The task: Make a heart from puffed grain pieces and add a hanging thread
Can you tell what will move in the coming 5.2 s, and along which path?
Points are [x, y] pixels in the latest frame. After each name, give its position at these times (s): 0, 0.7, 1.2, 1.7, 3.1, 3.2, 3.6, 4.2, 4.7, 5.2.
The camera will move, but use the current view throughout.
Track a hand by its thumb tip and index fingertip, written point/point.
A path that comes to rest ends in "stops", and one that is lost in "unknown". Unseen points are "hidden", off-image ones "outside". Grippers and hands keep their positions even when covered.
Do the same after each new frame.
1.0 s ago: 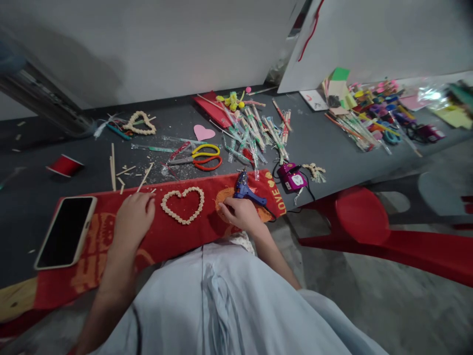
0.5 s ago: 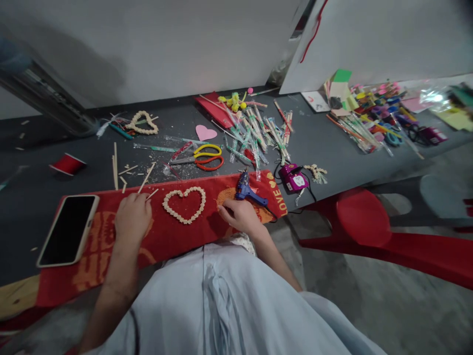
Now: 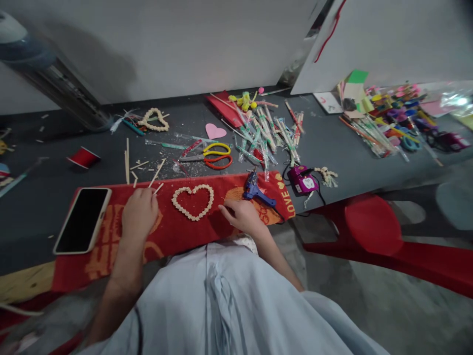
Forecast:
medium-length wooden stick: [158, 189] [148, 188] [148, 179] [122, 178] stops
short wooden stick piece: hidden hidden hidden hidden [131, 177] [132, 178] [147, 183] [155, 194] [159, 197] [163, 199]
left hand: [153, 195]/[154, 192] [148, 197]/[149, 184] [142, 189]/[146, 182] [122, 189]/[122, 181] [136, 180]/[137, 182] [137, 179]/[139, 182] [144, 186]/[150, 183] [156, 199]/[154, 197] [160, 202]/[159, 199] [161, 206]/[164, 202]
right hand: [220, 207]/[225, 215] [213, 210]/[218, 216] [212, 211]/[216, 217] [205, 213]/[210, 217] [204, 214]/[210, 219] [205, 212]/[210, 217] [215, 207]/[218, 214] [219, 207]/[221, 214] stops

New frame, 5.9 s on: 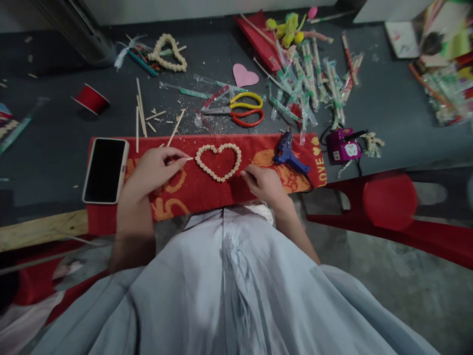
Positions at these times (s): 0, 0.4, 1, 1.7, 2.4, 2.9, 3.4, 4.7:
short wooden stick piece: [189, 159] [192, 162] [196, 166] [211, 184] [205, 168] [205, 155] [208, 152] [195, 157]
short wooden stick piece: hidden hidden hidden hidden hidden [153, 123] [152, 131] [191, 156]
left hand: [186, 160]/[188, 161] [188, 163]/[190, 164] [192, 165]/[193, 166] [207, 188]/[211, 187] [161, 144]/[163, 147] [158, 131]/[152, 134] [160, 141]/[153, 144] [202, 162]/[189, 167]
right hand: [242, 173]/[243, 181] [242, 174]/[243, 181] [240, 176]/[235, 168] [217, 188]/[213, 183] [208, 169]/[203, 173] [211, 157]/[200, 156] [209, 159]/[199, 146] [191, 167]/[183, 150]

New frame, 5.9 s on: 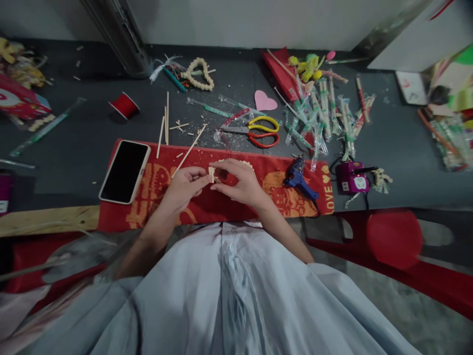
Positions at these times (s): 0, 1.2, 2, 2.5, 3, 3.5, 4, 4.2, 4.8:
short wooden stick piece: [213, 175] [177, 156] [179, 150] stops
short wooden stick piece: [210, 174] [174, 155] [170, 153] [169, 152] hidden hidden hidden hidden [183, 140]
left hand: [216, 179]/[206, 180] [178, 157]/[178, 157] [170, 156]/[169, 158] [168, 155]/[168, 158] [178, 154]/[178, 158] [179, 147]/[178, 147] [191, 148]/[189, 147] [206, 148]/[203, 147] [250, 155]/[243, 157]
right hand: [208, 189]/[205, 167] [218, 177]/[211, 167] [219, 178]/[212, 173] [222, 176]/[215, 173] [253, 170]/[247, 166] [258, 173]/[252, 170] [263, 175]/[257, 172] [271, 175]/[264, 172] [300, 180]/[297, 182]

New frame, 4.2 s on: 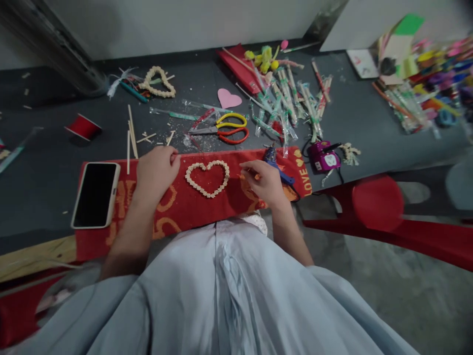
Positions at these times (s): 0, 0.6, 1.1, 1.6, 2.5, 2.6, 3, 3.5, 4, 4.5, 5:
pale tassel with metal clasp: hidden hidden hidden hidden hidden hidden hidden hidden [327, 97] [279, 117] [260, 156]
left hand: [176, 156]/[176, 156] [221, 155]/[216, 158] [245, 159]/[239, 162] [249, 162]/[243, 164] [242, 164]/[236, 168] [240, 163]/[234, 168] [230, 160]/[224, 165] [227, 161]/[221, 166] [227, 162]/[224, 166] [267, 143]/[259, 144] [275, 137]/[258, 148]
right hand: [244, 171]/[238, 169] [273, 171]/[271, 173] [280, 174]/[271, 171] [280, 175]/[272, 171] [299, 145]/[293, 150] [307, 136]/[301, 139] [314, 128]/[309, 125] [317, 128]/[315, 123] [326, 104]/[325, 106] [289, 122]/[288, 128] [258, 160]/[257, 164]

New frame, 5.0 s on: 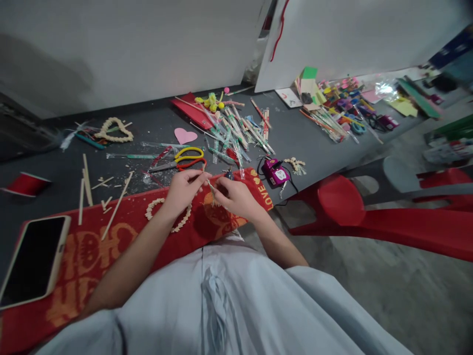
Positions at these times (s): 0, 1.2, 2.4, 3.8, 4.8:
blue hot glue gun: [229, 177] [229, 177] [229, 177] [229, 177] [233, 188]
pale tassel with metal clasp: [211, 186] [199, 217] [181, 227] [206, 196] [204, 192]
left hand: [215, 172]/[211, 179] [157, 198]/[159, 200] [163, 238]/[171, 238] [119, 228]/[124, 224] [147, 211]/[148, 212]
right hand: [212, 190]/[213, 193] [196, 220]/[199, 229] [183, 228]/[183, 235] [207, 196]/[205, 191] [238, 197]/[240, 187]

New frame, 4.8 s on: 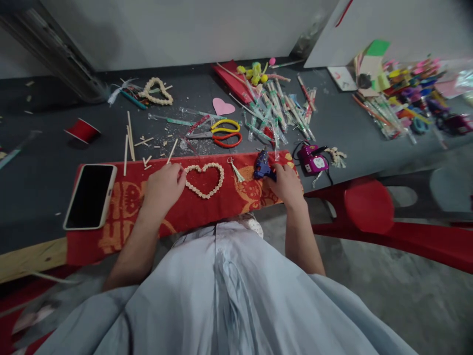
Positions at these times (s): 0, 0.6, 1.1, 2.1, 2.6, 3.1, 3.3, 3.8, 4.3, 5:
blue hot glue gun: [264, 168] [306, 148] [235, 162] [219, 170] [215, 175] [213, 176] [212, 176] [228, 171] [216, 175] [199, 181]
short wooden stick piece: [149, 160] [149, 160] [149, 160] [149, 160] [149, 160] [149, 160] [150, 161] [154, 159] [161, 163] [164, 179]
left hand: [182, 173]/[181, 175] [180, 176]/[179, 179] [151, 160]/[155, 161] [155, 182]/[160, 181] [150, 187]/[155, 186] [146, 166]/[150, 167] [149, 161]/[151, 163] [150, 161]/[152, 163] [164, 163]/[164, 165] [175, 183]/[168, 184]
right hand: [267, 177]/[270, 168] [287, 156]/[293, 163] [229, 174]/[236, 180] [215, 182]/[218, 185] [211, 186]/[218, 191] unknown

